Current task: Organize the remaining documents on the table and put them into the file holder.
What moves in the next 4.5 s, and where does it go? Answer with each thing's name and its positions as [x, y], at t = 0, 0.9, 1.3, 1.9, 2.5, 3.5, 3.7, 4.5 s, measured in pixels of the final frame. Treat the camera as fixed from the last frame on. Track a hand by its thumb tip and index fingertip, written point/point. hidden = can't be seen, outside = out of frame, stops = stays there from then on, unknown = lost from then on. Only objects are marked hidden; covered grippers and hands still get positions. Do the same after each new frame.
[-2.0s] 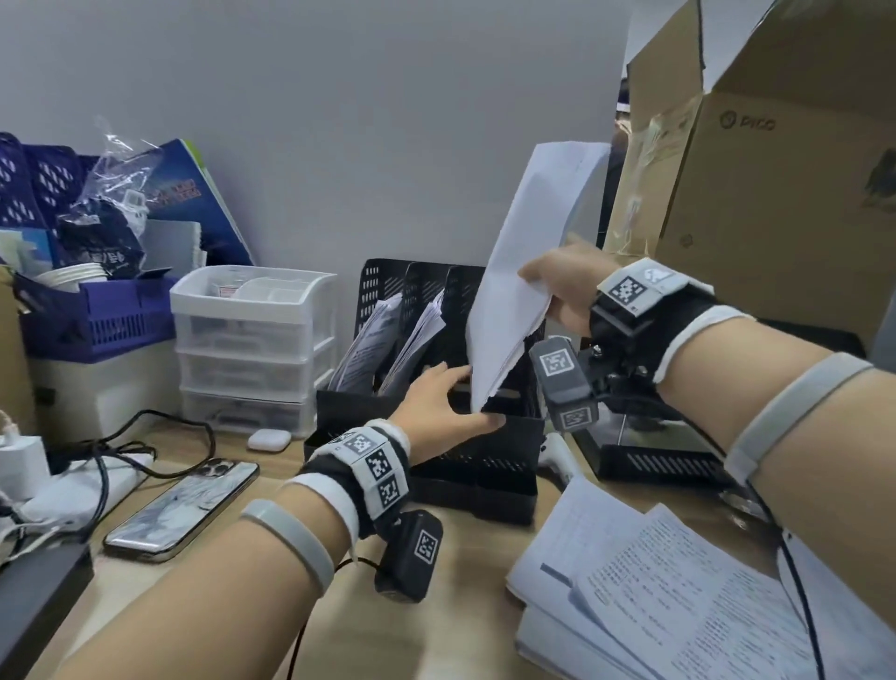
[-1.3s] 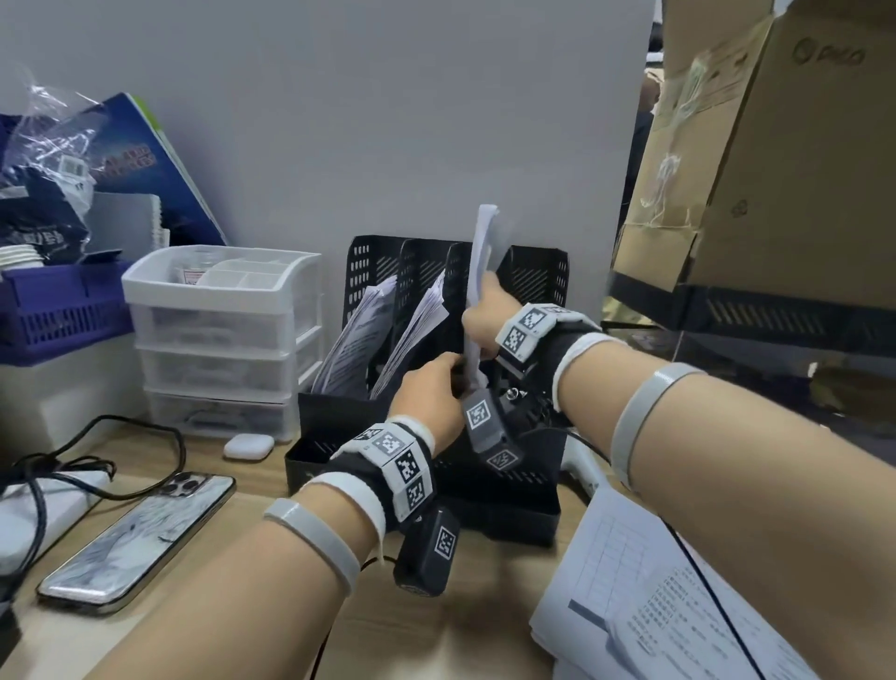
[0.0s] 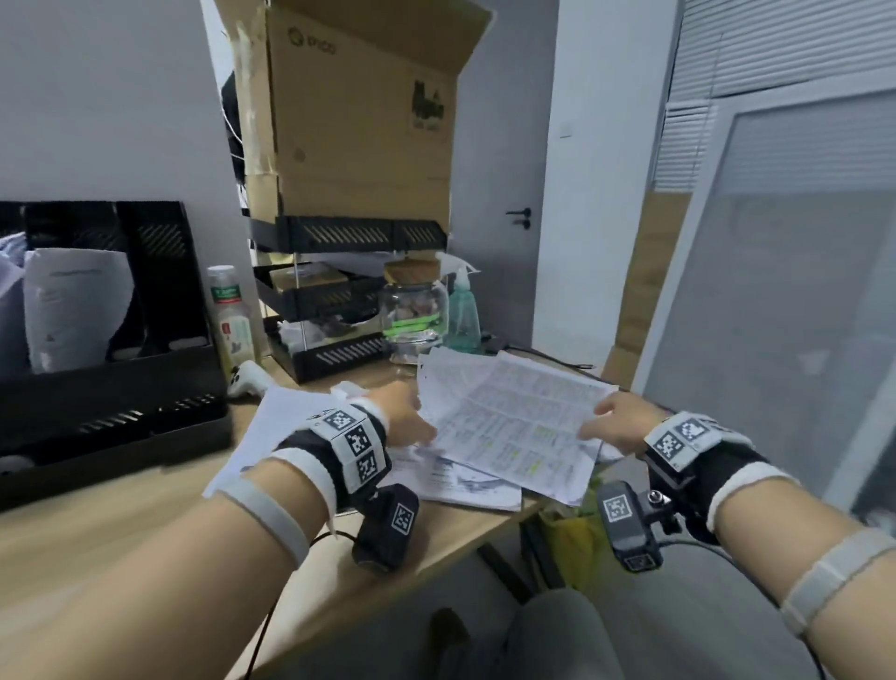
stack of printed documents: [434, 442] [470, 429] [471, 437] [502, 416] [477, 423] [427, 451] [427, 451] [406, 447]
highlighted four-column sheet: [521, 423] [604, 395] [562, 435] [697, 368] [578, 408] [517, 341] [511, 352] [442, 438]
left hand: [432, 430]/[414, 402] [454, 423]/[443, 414] [458, 422]/[459, 398] [427, 417]/[441, 414] [452, 404]/[456, 399] [433, 350]/[403, 319] [402, 317]/[338, 265] [343, 427]/[335, 416]
right hand: [575, 437]/[592, 422] [691, 419]/[677, 417] [641, 429]/[639, 431] [754, 430]/[743, 416] [646, 430]/[627, 423] [596, 339]/[576, 334] [574, 303]/[550, 307] [504, 411]/[507, 414]

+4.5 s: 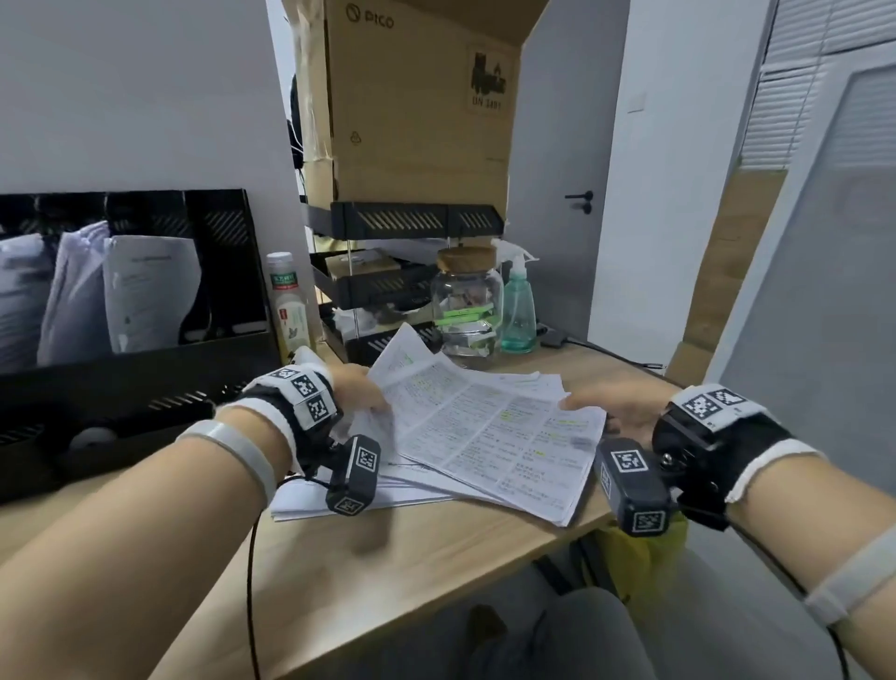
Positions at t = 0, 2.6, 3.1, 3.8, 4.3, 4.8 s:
stack of printed documents: [455, 449] [423, 409] [428, 443] [405, 308] [403, 352] [400, 320]
highlighted four-column sheet: [493, 437] [485, 304] [441, 426] [422, 311] [420, 363] [411, 325]
right hand: [562, 413]/[565, 416] [581, 338]/[571, 334] [516, 404]/[525, 408] [510, 316]/[505, 296] [498, 325]/[523, 314] [498, 296]/[499, 292]

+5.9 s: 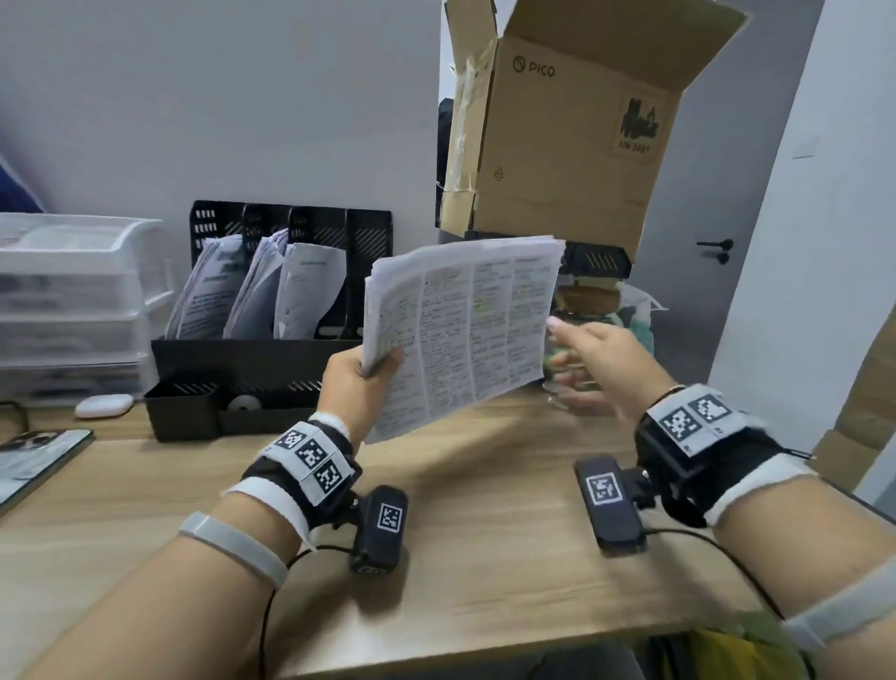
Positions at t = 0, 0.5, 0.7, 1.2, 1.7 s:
stack of printed documents: [459, 331] [434, 291] [407, 233] [385, 177] [373, 197]
left hand: [403, 348]/[406, 367] [383, 370]/[389, 313] [418, 376]/[387, 281] [433, 274]/[374, 221] [410, 269]/[364, 242]
right hand: [548, 324]/[555, 347] [447, 249]/[452, 261] [409, 213]/[412, 203] [381, 179]/[385, 162] [371, 200]/[374, 189]

